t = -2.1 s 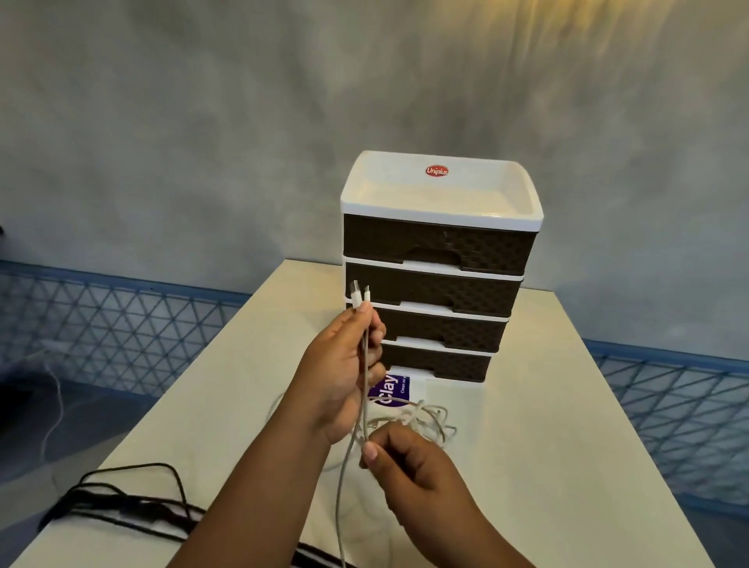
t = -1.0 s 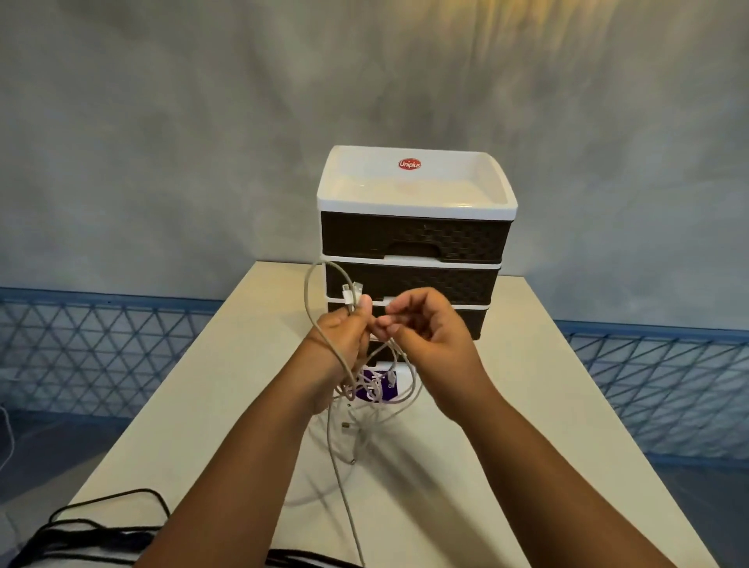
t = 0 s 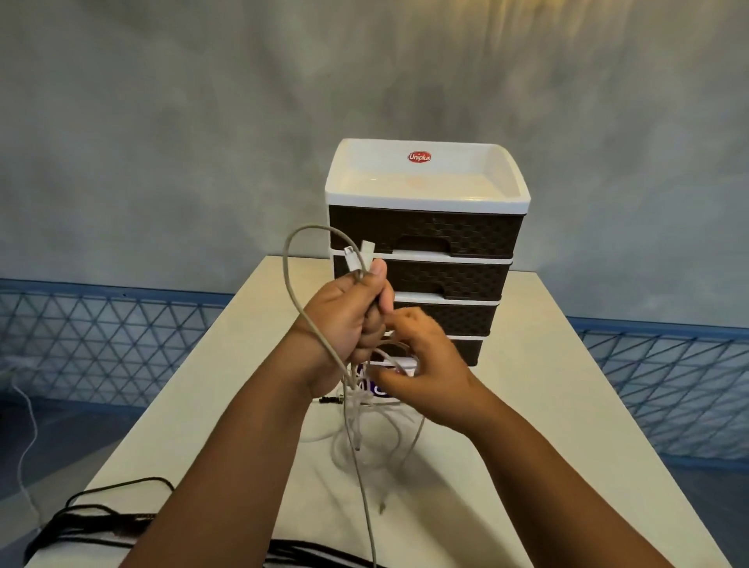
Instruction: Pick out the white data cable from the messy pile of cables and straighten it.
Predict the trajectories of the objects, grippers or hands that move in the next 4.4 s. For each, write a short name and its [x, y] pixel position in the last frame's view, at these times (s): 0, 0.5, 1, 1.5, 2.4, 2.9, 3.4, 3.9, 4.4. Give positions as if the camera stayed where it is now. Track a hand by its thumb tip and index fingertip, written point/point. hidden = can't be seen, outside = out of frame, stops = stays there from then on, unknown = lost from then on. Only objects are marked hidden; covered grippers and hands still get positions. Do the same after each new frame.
bunch of white data cables: [346, 392] [308, 432] [337, 421] [340, 414] [289, 407] [329, 406] [297, 409] [335, 440] [373, 445]
white cable with black tape: [310, 316] [454, 470] [428, 491] [433, 503] [385, 305] [418, 447] [400, 462] [454, 378] [484, 365]
left hand: [380, 263]/[387, 308] [373, 348]/[371, 358] [356, 314]/[367, 328] [364, 305]/[373, 317] [329, 308]/[316, 320] [345, 292]/[350, 329] [338, 299]/[328, 307] [404, 358]/[404, 361] [451, 364]/[449, 367]
right hand: [371, 369]/[364, 329] [429, 318]/[419, 320] [420, 379]/[412, 380] [414, 346]/[407, 335] [488, 304]/[497, 314] [406, 342]/[410, 351] [420, 330]/[420, 338] [488, 243]/[478, 252] [539, 211]/[528, 213]

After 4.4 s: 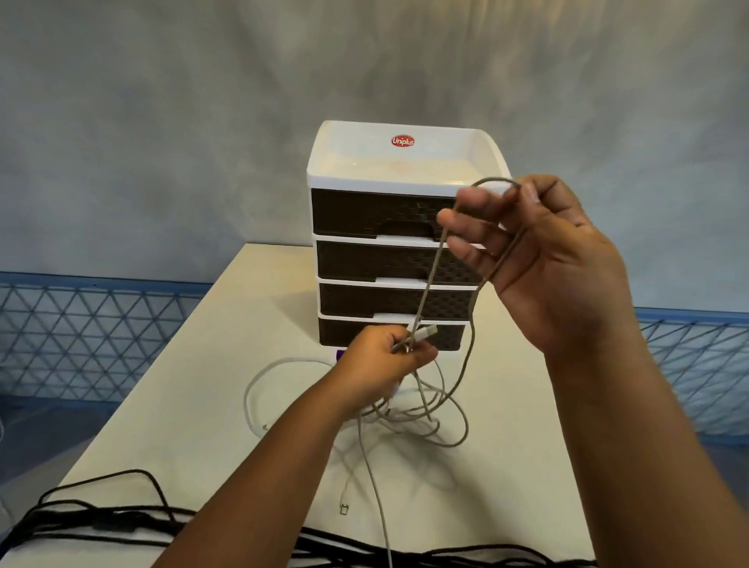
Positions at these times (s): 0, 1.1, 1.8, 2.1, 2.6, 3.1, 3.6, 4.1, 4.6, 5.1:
bunch of white data cables: [359, 427] [333, 398] [307, 435] [317, 443] [300, 438] outside outside outside outside outside
white cable with black tape: [468, 345] [401, 416] [438, 429] [437, 436] [451, 505] outside outside hidden hidden hidden
left hand: [435, 346]/[434, 350] [392, 284]/[400, 285] [370, 345]/[368, 357] [389, 360]/[377, 355] [319, 279]/[338, 312] [257, 388]/[347, 482] outside outside outside [295, 384]/[331, 408]
right hand: [523, 191]/[513, 193] [369, 322]/[371, 316] [451, 270]/[442, 269] [462, 283]/[457, 278] [615, 196]/[596, 185] [658, 488]/[611, 491] outside outside outside outside

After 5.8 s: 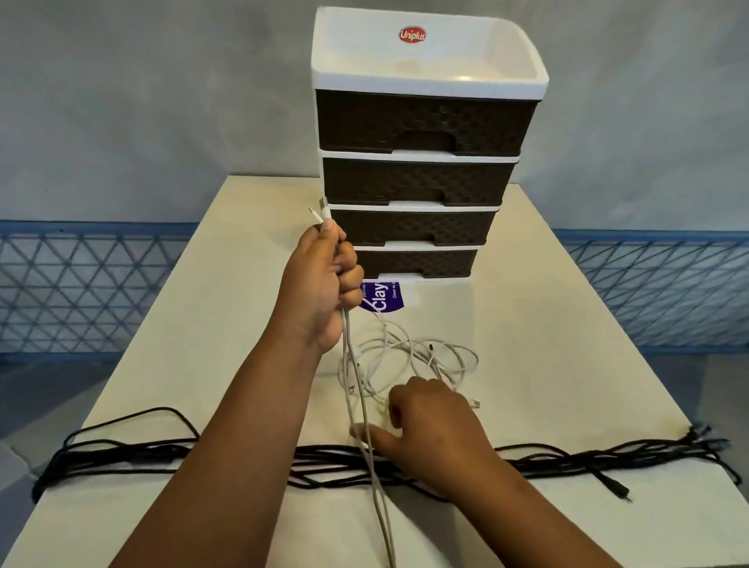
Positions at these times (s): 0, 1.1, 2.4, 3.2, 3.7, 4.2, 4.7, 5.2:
bunch of white data cables: [352, 375] [349, 342] [364, 339] [341, 353] [365, 345] [360, 357] [381, 372] [401, 350]
thick white data cable: [421, 361] [415, 339] [399, 415] [432, 282] [461, 250] [455, 264] [548, 274] [512, 314]
left hand: [329, 222]/[349, 239] [340, 187]/[387, 217] [369, 214]/[382, 236] [354, 214]/[357, 215] [365, 182]/[373, 221] [376, 223]/[387, 211] [458, 269]/[463, 256] [434, 201]/[452, 209]
right hand: [361, 422]/[399, 420] [388, 265]/[366, 266] [371, 315]/[362, 352] [475, 232]/[466, 252] [416, 323]/[409, 299] [492, 207]/[479, 211] [578, 24]/[541, 28] [455, 299]/[452, 263]

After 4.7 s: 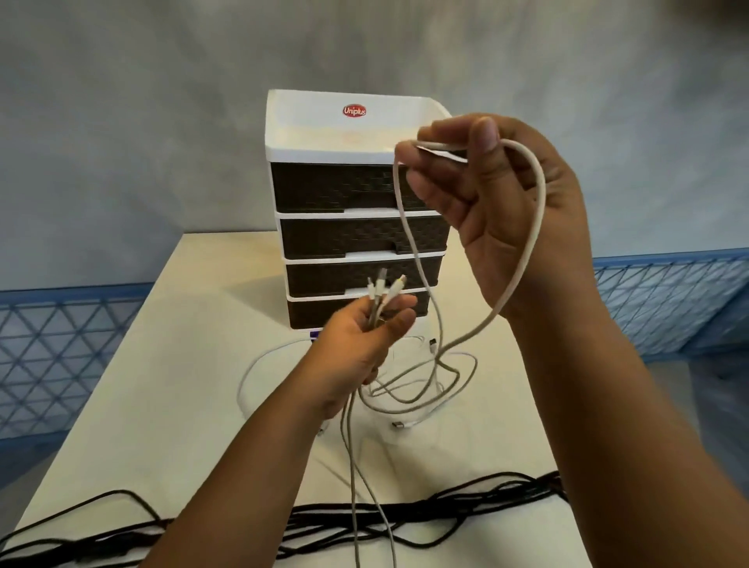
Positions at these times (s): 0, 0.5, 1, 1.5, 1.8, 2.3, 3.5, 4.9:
bunch of white data cables: [349, 422] [365, 398] [342, 392] [297, 392] [293, 396] [358, 506] outside [312, 416]
thick white data cable: [491, 310] [468, 349] [319, 374] [308, 260] [454, 325] [571, 427] outside hidden
thin white USB cable: hidden hidden hidden hidden [406, 406] [406, 406] [406, 406] [400, 420]
left hand: [410, 316]/[414, 303] [383, 260]/[398, 266] [332, 228]/[356, 229] [286, 251]/[308, 250] [267, 249]/[302, 253] [295, 272]/[356, 282] outside [284, 262]/[300, 269]
right hand: [471, 133]/[444, 137] [410, 344]/[405, 310] [341, 329]/[347, 324] [371, 181]/[370, 194] [394, 143]/[396, 158] outside/[721, 113] outside [440, 341]/[429, 331]

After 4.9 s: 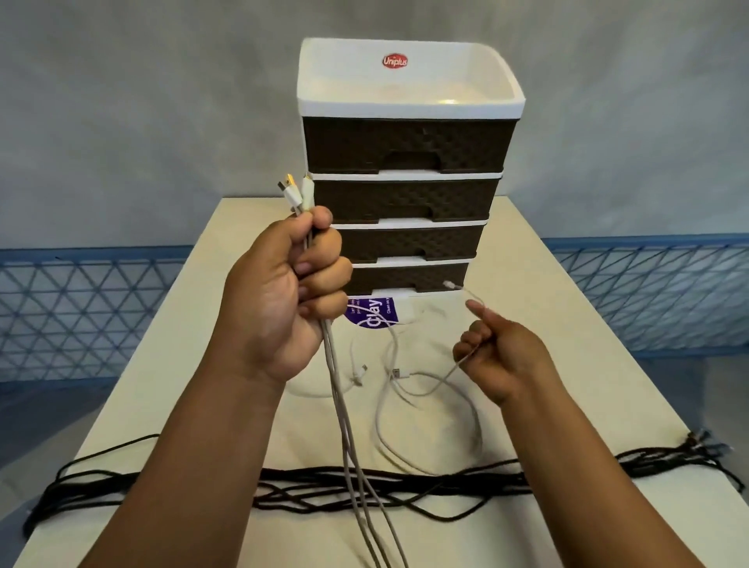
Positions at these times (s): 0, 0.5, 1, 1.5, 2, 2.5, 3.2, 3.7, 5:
bunch of white data cables: [335, 381] [328, 354] [303, 360] [267, 369] [278, 372] [272, 373] [333, 475] hidden hidden
thin white USB cable: [427, 392] [384, 388] [353, 434] [331, 447] [339, 458] [331, 463] outside hidden hidden
white charging cable: [384, 345] [384, 345] [374, 367] [367, 364] [317, 408] [298, 372] [485, 424] hidden hidden
left hand: [311, 220]/[326, 227] [324, 205]/[352, 232] [276, 217]/[280, 266] [240, 215]/[241, 268] [323, 228]/[320, 220] [229, 117]/[302, 200] unknown
right hand: [475, 315]/[463, 304] [360, 302]/[339, 304] [360, 340]/[351, 348] [346, 317]/[343, 320] [328, 208]/[328, 222] [367, 377]/[396, 335] [467, 294]/[462, 297] [517, 496]/[518, 517] unknown

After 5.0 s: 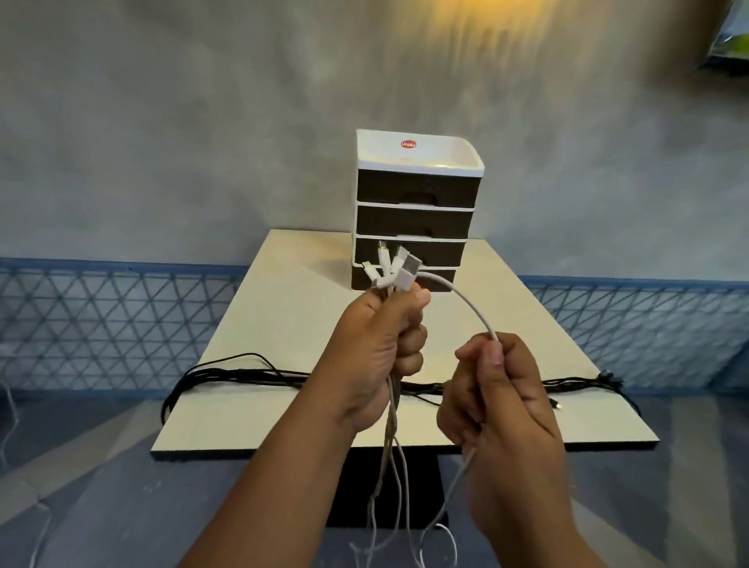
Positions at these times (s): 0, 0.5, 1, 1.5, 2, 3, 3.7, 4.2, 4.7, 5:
bunch of white data cables: [392, 404] [413, 428] [434, 437] [466, 395] [449, 344] [447, 338] [478, 351] [468, 332] [433, 268] [440, 263]
white charging cable: [486, 340] [524, 314] [444, 385] hidden hidden hidden hidden hidden hidden hidden
left hand: [425, 293]/[411, 309] [439, 316]/[417, 345] [422, 316]/[431, 339] [463, 272]/[485, 292] [441, 168]/[469, 184] [437, 152]/[462, 168] [329, 229]/[423, 242] [426, 216]/[450, 274] [379, 129]/[415, 171] [388, 136]/[402, 159]
right hand: [482, 340]/[454, 364] [529, 333]/[506, 345] [437, 406]/[414, 408] [468, 388]/[470, 374] [434, 456]/[426, 469] [458, 416]/[449, 365] [474, 359]/[493, 409] [471, 372]/[470, 382] [443, 470]/[441, 465] outside/[460, 509]

